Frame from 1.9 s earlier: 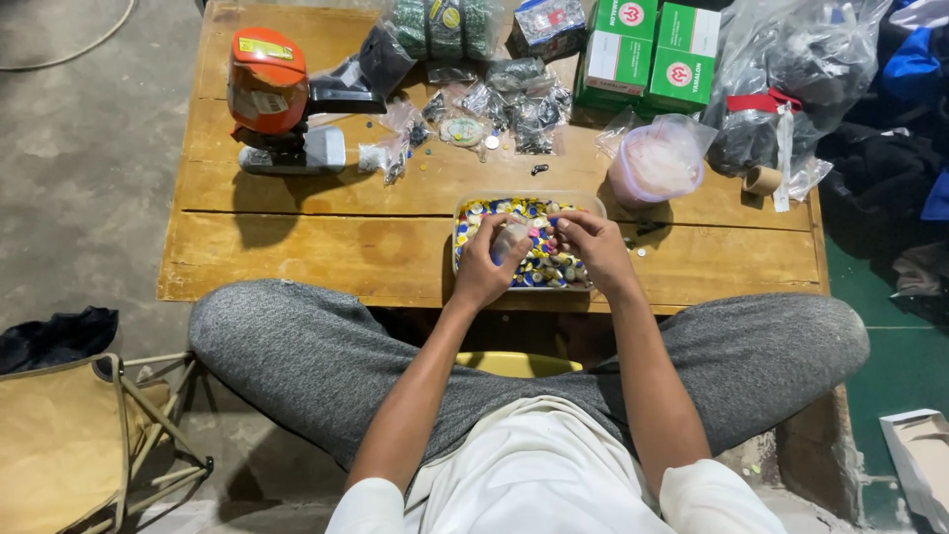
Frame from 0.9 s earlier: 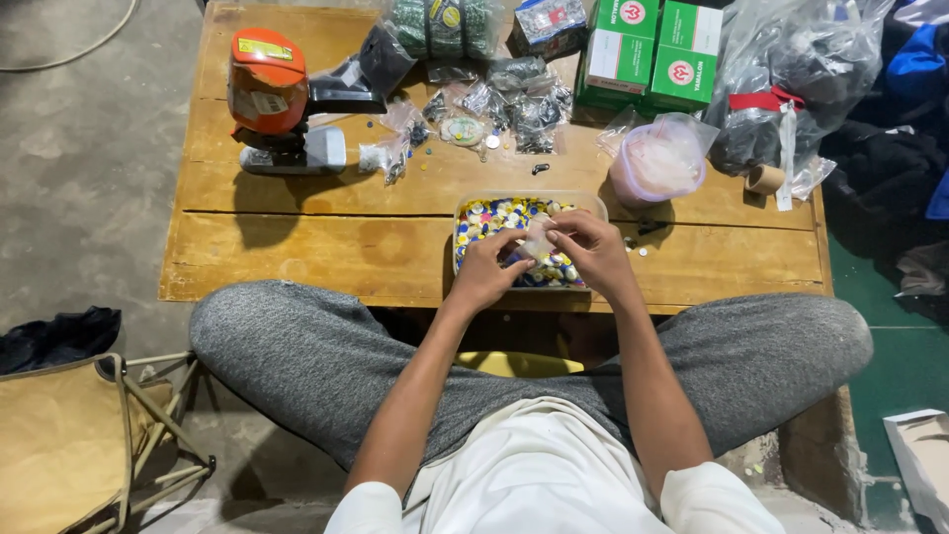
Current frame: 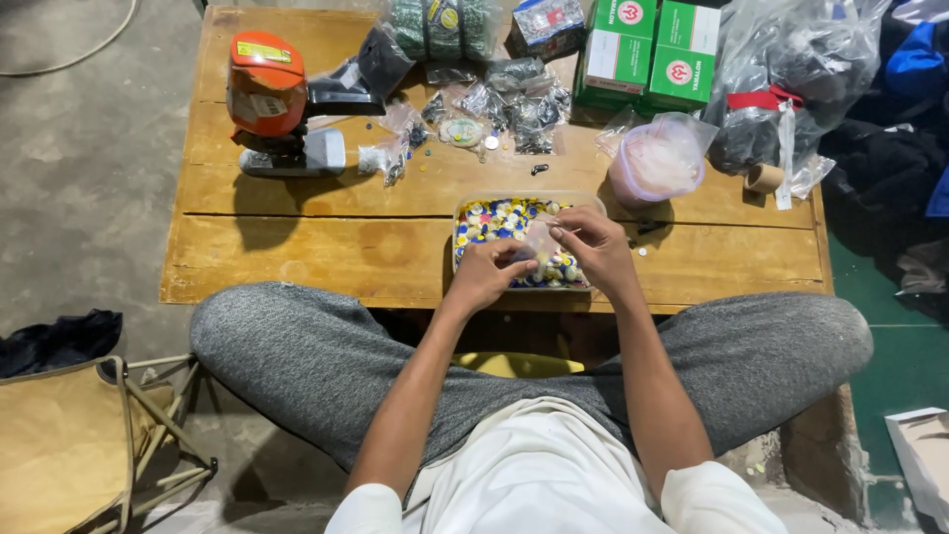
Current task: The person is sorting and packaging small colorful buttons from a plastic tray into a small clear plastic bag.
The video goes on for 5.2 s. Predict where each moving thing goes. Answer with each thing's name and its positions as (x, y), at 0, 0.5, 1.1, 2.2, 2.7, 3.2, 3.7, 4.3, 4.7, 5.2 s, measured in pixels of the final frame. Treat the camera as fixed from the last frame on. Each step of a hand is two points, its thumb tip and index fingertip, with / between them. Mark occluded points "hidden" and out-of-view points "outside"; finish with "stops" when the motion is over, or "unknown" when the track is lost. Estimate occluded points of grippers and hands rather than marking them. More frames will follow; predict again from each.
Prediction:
small clear plastic bag: (532, 246) (532, 246) (520, 249) (502, 235) (502, 234) (508, 240) (520, 252) (494, 231) (500, 235) (502, 235)
left hand: (537, 266)/(534, 253) (536, 265)/(535, 238) (537, 269)/(526, 220) (522, 234)/(508, 215) (524, 236)/(508, 217) (534, 243)/(515, 219) (540, 258)/(528, 229) (515, 228)/(505, 214) (520, 233)/(508, 215) (523, 234)/(510, 215)
right hand: (550, 232)/(552, 224) (550, 233)/(554, 227) (533, 240)/(539, 240) (556, 237)/(549, 225) (560, 238)/(551, 225) (542, 243)/(542, 233) (532, 237)/(532, 228) (558, 270)/(553, 244) (553, 249)/(545, 236) (551, 239)/(549, 228)

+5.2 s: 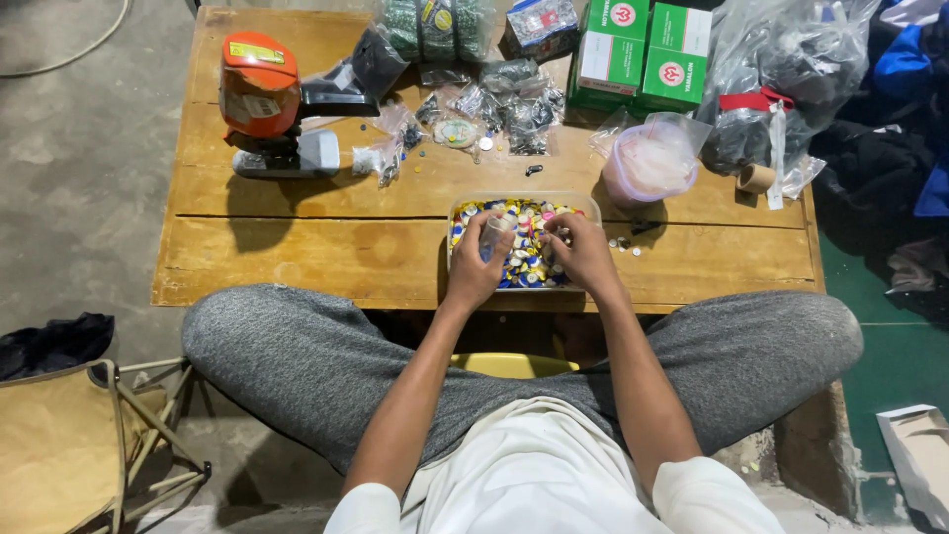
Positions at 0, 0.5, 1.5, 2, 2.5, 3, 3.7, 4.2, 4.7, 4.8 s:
small clear plastic bag: (497, 234) (497, 234) (500, 234) (500, 237) (500, 237) (505, 238) (512, 249) (512, 247) (518, 242) (521, 244)
left hand: (517, 234)/(505, 215) (522, 237)/(506, 214) (521, 238)/(506, 216) (521, 239)/(505, 216) (520, 240)/(506, 219) (524, 244)/(510, 219) (532, 253)/(521, 228) (531, 257)/(517, 225) (517, 267)/(519, 230) (524, 267)/(521, 237)
right hand: (545, 239)/(544, 228) (551, 228)/(549, 214) (560, 238)/(551, 207) (561, 237)/(551, 206) (556, 234)/(553, 206) (548, 232)/(547, 217) (539, 230)/(540, 214) (529, 238)/(528, 226) (541, 232)/(540, 223) (542, 232)/(541, 221)

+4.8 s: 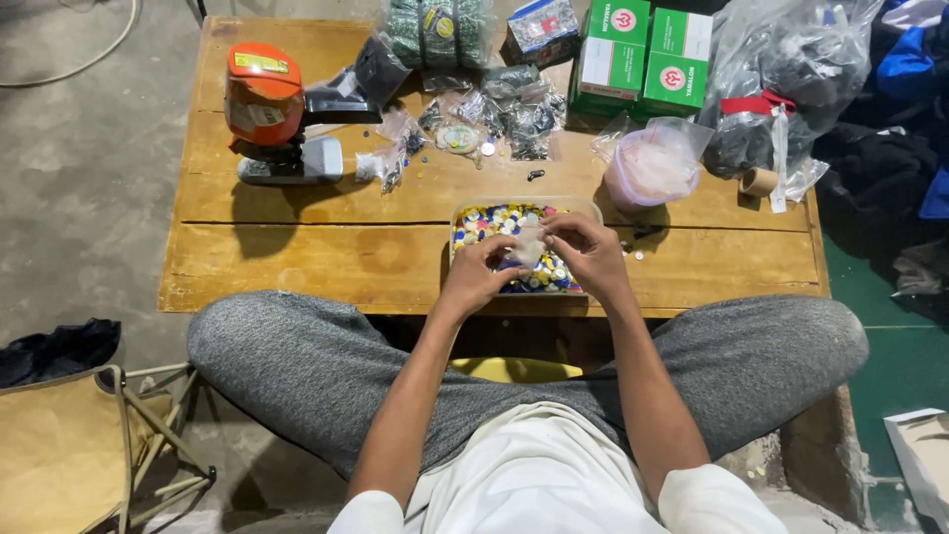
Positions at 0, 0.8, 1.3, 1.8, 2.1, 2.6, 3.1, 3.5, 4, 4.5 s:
small clear plastic bag: (523, 249) (532, 244) (534, 242) (532, 239) (535, 236) (533, 235) (523, 231) (512, 254) (485, 236) (472, 231)
left hand: (527, 273)/(524, 242) (527, 268)/(525, 248) (522, 255)/(524, 242) (515, 249)/(515, 240) (515, 247)/(514, 238) (512, 249)/(508, 242) (514, 253)/(503, 219) (536, 270)/(519, 225) (505, 236)/(495, 216) (491, 221)/(477, 200)
right hand: (544, 237)/(544, 227) (551, 231)/(555, 224) (556, 226)/(557, 222) (554, 226)/(554, 221) (557, 226)/(559, 222) (557, 222)/(561, 224) (546, 232)/(545, 228) (536, 258)/(528, 251) (557, 236)/(550, 225) (515, 259)/(509, 250)

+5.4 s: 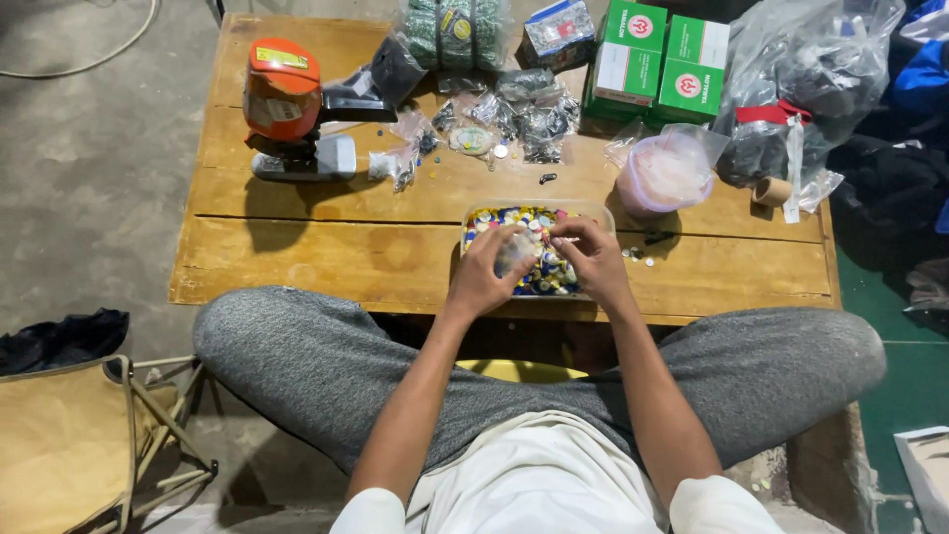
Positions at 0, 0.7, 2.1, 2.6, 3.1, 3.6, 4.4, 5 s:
small clear plastic bag: (515, 254) (498, 239) (508, 243) (523, 257) (502, 241) (504, 243) (517, 249) (520, 249)
left hand: (537, 262)/(528, 229) (511, 238)/(499, 213) (524, 244)/(512, 218) (545, 265)/(531, 233) (519, 234)/(510, 215) (522, 239)/(511, 219) (538, 253)/(524, 229) (541, 252)/(528, 228)
right hand: (551, 241)/(551, 228) (519, 267)/(505, 248) (553, 240)/(553, 227) (552, 241)/(553, 222) (568, 236)/(562, 224) (547, 261)/(542, 255) (553, 258)/(544, 245) (564, 249)/(556, 232)

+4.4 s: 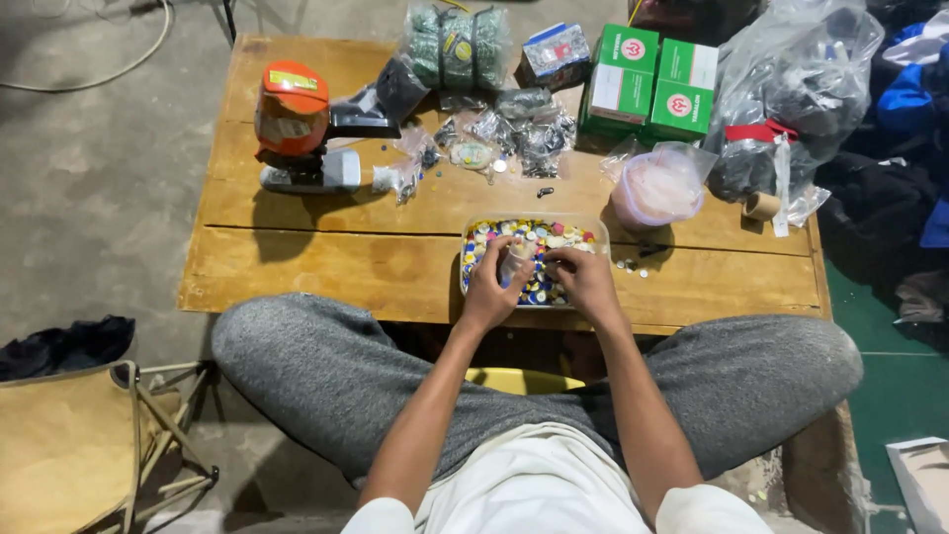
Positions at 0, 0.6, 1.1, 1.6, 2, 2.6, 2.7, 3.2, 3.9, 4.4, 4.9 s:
small clear plastic bag: (515, 261) (518, 261) (529, 264) (523, 259) (534, 263) (531, 265) (531, 263) (534, 262) (532, 264) (531, 261) (520, 265)
left hand: (535, 265)/(521, 242) (538, 264)/(525, 241) (553, 271)/(537, 239) (535, 275)/(529, 236) (529, 286)/(531, 262) (535, 293)/(530, 279) (530, 292)/(524, 275) (529, 287)/(527, 271) (528, 292)/(525, 272) (532, 294)/(527, 265) (532, 284)/(527, 238)
right hand: (550, 269)/(542, 257) (560, 261)/(552, 244) (555, 248)/(553, 233) (535, 261)/(535, 248) (553, 255)/(550, 244) (550, 255)/(548, 245) (550, 256)/(549, 247) (555, 256)/(552, 248) (551, 255)/(550, 249) (550, 255)/(551, 249) (529, 267)/(534, 266)

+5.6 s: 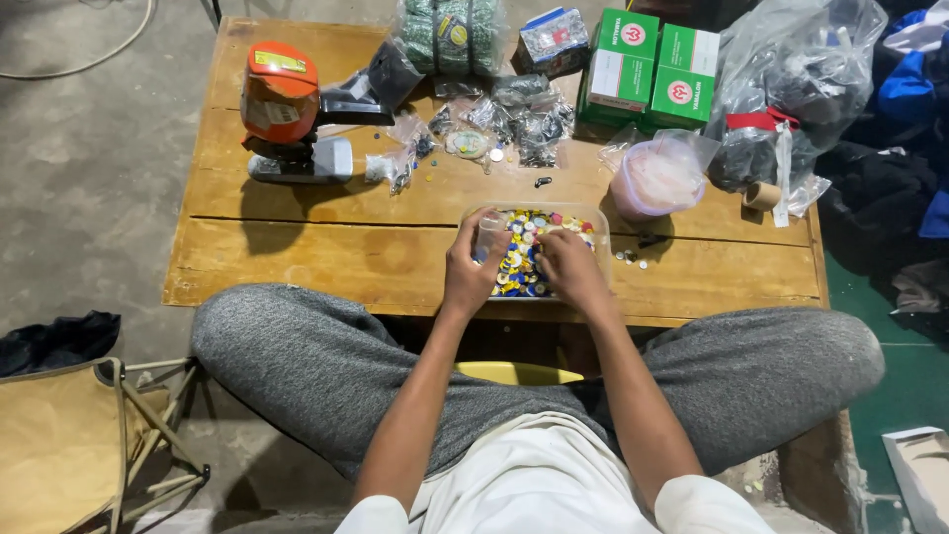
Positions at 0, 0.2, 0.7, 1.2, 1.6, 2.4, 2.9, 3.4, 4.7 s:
small clear plastic bag: (489, 237) (490, 239) (496, 240) (501, 243) (510, 249) (514, 252) (488, 240) stops
left hand: (513, 232)/(495, 207) (516, 237)/(490, 205) (522, 240)/(498, 209) (527, 243)/(505, 212) (533, 254)/(518, 222) (539, 258)/(520, 233) (511, 236)/(491, 217) stops
right hand: (539, 258)/(536, 240) (529, 265)/(519, 248) (556, 252)/(546, 225) (548, 249)/(547, 228) (560, 243)/(555, 231) (562, 241)/(552, 226) (503, 282)/(512, 240) (522, 260)/(515, 236) (546, 254)/(536, 244)

